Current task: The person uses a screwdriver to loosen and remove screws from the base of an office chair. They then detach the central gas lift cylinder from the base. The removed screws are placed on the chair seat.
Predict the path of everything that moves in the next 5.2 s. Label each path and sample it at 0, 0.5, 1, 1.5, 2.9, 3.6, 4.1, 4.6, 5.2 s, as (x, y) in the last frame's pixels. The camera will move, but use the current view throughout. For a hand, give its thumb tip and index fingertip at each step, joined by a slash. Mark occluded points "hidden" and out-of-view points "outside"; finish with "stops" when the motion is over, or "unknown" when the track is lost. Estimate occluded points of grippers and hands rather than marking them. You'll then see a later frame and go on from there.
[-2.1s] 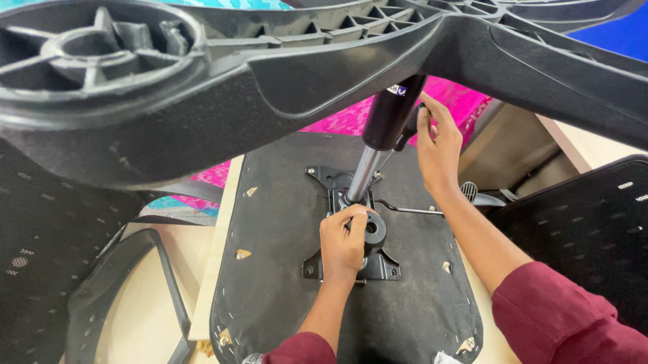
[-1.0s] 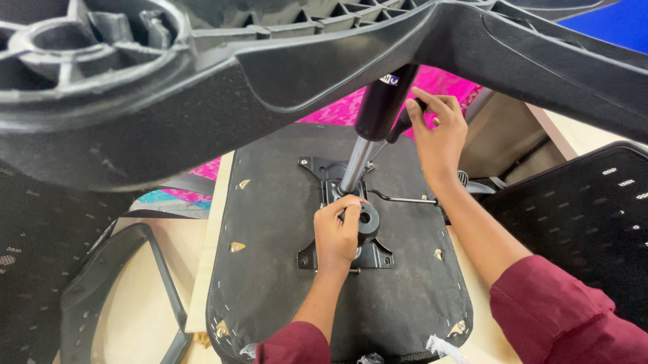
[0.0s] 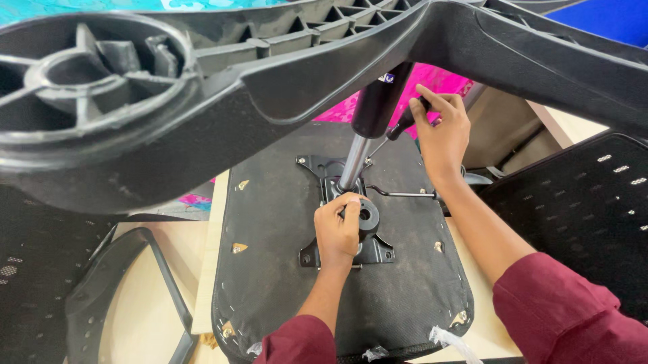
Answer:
right hand: (414, 102)/(420, 87) (415, 103)/(423, 85) (416, 98)/(424, 81) (420, 95)/(427, 72) (418, 96)/(425, 72) (413, 93)/(421, 76) (407, 96)/(415, 81) (414, 91)/(423, 70) (411, 90)/(420, 70)

